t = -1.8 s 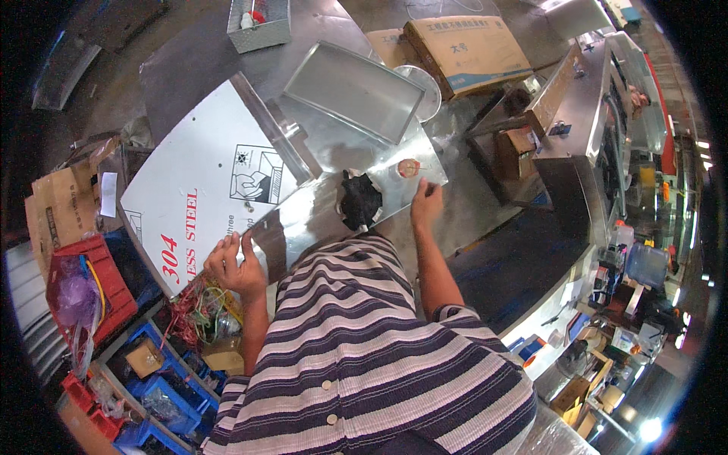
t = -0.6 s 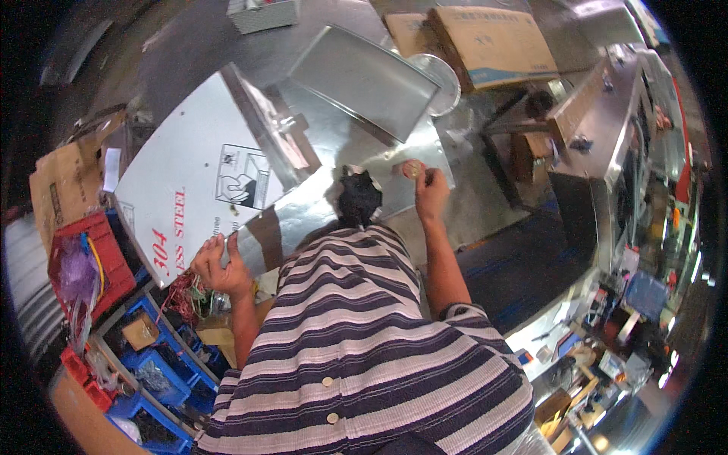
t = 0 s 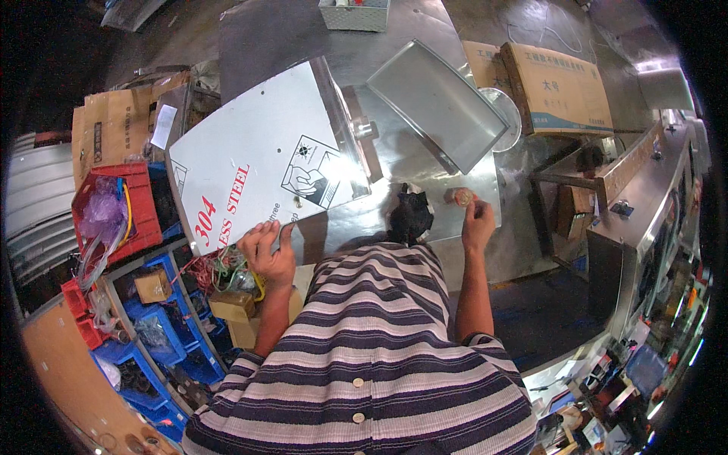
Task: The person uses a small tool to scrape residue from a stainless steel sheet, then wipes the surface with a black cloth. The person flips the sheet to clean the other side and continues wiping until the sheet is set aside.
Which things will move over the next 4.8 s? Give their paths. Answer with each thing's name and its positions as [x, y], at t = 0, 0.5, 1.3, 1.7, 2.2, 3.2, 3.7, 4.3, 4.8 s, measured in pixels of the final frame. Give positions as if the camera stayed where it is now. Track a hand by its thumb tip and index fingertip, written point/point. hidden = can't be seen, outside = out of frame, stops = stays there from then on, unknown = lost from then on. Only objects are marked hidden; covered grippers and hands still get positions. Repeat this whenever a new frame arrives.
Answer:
thin reddish stick tool: [469, 200] [444, 147] [348, 86] [349, 89] [349, 89] [348, 87] [349, 90] [351, 86] [373, 122]
left hand: [288, 226]/[276, 223] [287, 230]/[276, 228] [291, 243]/[280, 239] [293, 242]/[281, 240] [293, 241]/[280, 238] [291, 241]/[280, 239] [291, 241]/[280, 238] stops
right hand: [472, 202]/[476, 205] [464, 150]/[460, 152] [365, 84]/[366, 75] [368, 87]/[368, 77] [364, 87]/[366, 77] [364, 88]/[366, 82] [364, 91]/[365, 79] [367, 88]/[371, 78] [393, 124]/[398, 118]

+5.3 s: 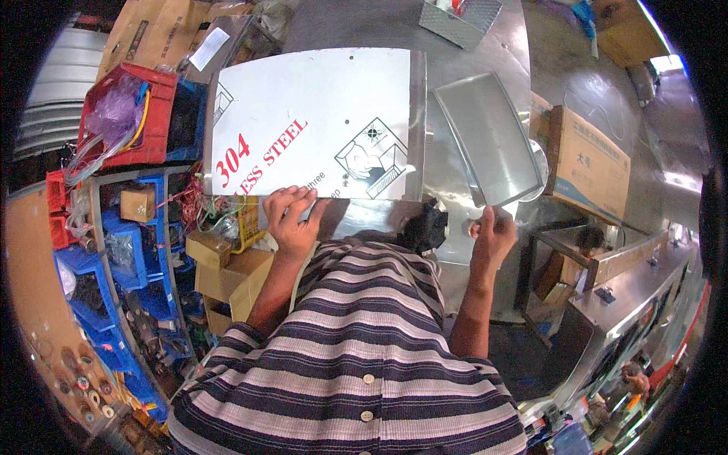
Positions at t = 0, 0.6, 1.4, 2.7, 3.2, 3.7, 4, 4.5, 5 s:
thin reddish stick tool: [481, 196] [489, 239] hidden hidden hidden hidden hidden hidden hidden
black cloth: [424, 227] [424, 227] [425, 222] [359, 62] [355, 73] [349, 71] [408, 51] [352, 67] [353, 61]
left hand: [323, 200]/[313, 193] [320, 195]/[313, 187] [319, 196]/[313, 186] [348, 55]/[351, 56] [350, 56]/[353, 58] [348, 57]/[352, 58] [346, 55]/[349, 57] stops
right hand: [489, 207]/[486, 210] [494, 244]/[495, 245] [425, 223]/[434, 225] [366, 65]/[376, 60] [367, 60]/[372, 59] [364, 66]/[368, 64] [405, 43]/[413, 43] [367, 64]/[371, 60] [368, 60]/[374, 56]

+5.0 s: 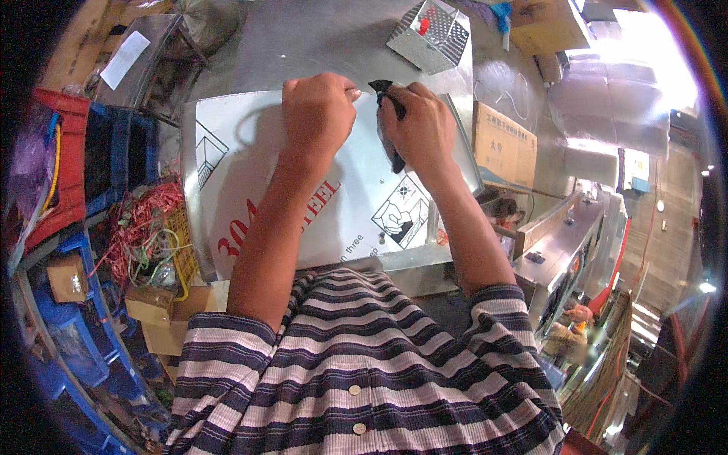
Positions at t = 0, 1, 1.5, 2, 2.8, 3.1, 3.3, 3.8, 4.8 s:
stainless steel box panel with white 304 film: [314, 179] [316, 180] [318, 172] [320, 166] [318, 173] [323, 175] [325, 175] [332, 177] [327, 173]
black cloth: [389, 116] [390, 130] [452, 133] [465, 198] [460, 245] [463, 250] [464, 257] [473, 265] [474, 260]
left hand: [355, 92]/[351, 93] [354, 95]/[346, 91] [354, 95]/[349, 96] [373, 105]/[345, 94] [371, 103]/[352, 88] [376, 107]/[378, 102] [371, 106]/[370, 101] [368, 92]/[367, 87] [357, 82]/[357, 71]
right hand: [386, 108]/[387, 102] [385, 120]/[388, 115] [453, 118]/[458, 112] [472, 182]/[478, 171] [472, 228]/[479, 221] [475, 235]/[481, 227] [475, 238]/[483, 229] [485, 254]/[489, 247] [488, 249]/[491, 243]

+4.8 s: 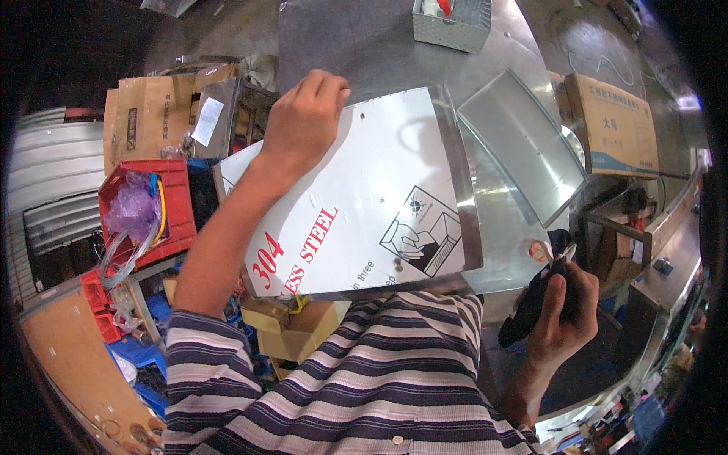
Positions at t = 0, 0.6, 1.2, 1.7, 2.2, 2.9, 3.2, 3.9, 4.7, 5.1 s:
stainless steel box panel with white 304 film: [339, 199] [341, 202] [335, 202] [332, 202] [331, 202] [328, 204] [327, 206] [324, 206] [327, 209] [327, 212]
black cloth: [537, 291] [529, 295] [509, 284] [416, 227] [405, 215] [403, 215] [403, 221] [402, 216] [493, 308] [465, 318]
left hand: [342, 100]/[339, 89] [359, 150]/[359, 121] [360, 235]/[346, 213] [364, 250]/[350, 230] [367, 247]/[353, 230] [366, 245]/[350, 231] [365, 244]/[350, 231] [363, 242]/[349, 229] [359, 240]/[346, 226] [356, 234]/[344, 222]
right hand: [558, 275]/[565, 264] [545, 280]/[554, 268] [512, 268]/[528, 248] [414, 223]/[412, 203] [403, 213]/[400, 193] [401, 209]/[400, 196] [402, 217]/[400, 205] [400, 215]/[399, 203] [501, 282]/[513, 262] [481, 292]/[493, 278]

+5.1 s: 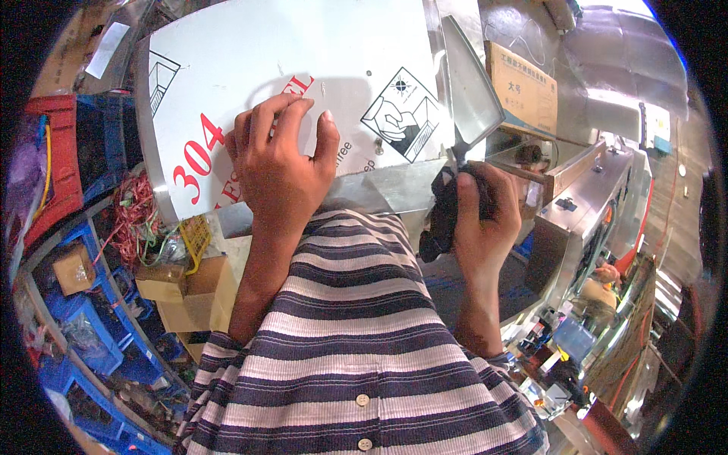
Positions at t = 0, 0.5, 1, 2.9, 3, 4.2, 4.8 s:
black cloth: [450, 207] [452, 223] [432, 221] [426, 268] [423, 264] [409, 126] [400, 137]
left hand: [324, 117]/[308, 103] [324, 118]/[305, 103] [339, 135]/[323, 114] [419, 252]/[418, 238] [418, 245]/[416, 231] [367, 173]/[338, 132] [362, 174]/[340, 135]
right hand: [466, 177]/[476, 163] [463, 208]/[469, 180] [430, 226]/[459, 181] [419, 306]/[444, 228] [415, 299]/[443, 224] [400, 132]/[403, 110] [400, 154]/[395, 126]

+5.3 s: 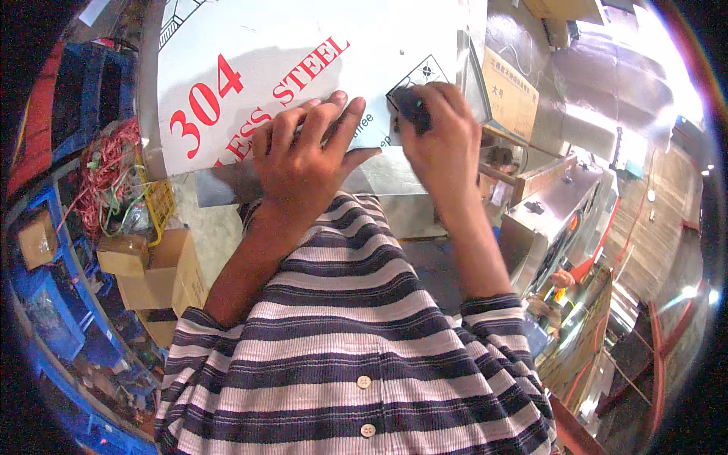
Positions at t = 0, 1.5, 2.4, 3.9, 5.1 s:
stainless steel box panel with white 304 film: [309, 59] [303, 62] [317, 60] [352, 47] [380, 45]
black cloth: [409, 108] [411, 134] [428, 110] [461, 176] [450, 137]
left hand: [371, 149]/[357, 107] [377, 141]/[364, 103] [383, 141]/[373, 98] [359, 129]/[336, 90] [413, 101]/[422, 85]
right hand: [406, 134]/[407, 110] [413, 139]/[419, 128] [419, 121]/[434, 115] [451, 170]/[458, 159] [440, 134]/[451, 131]

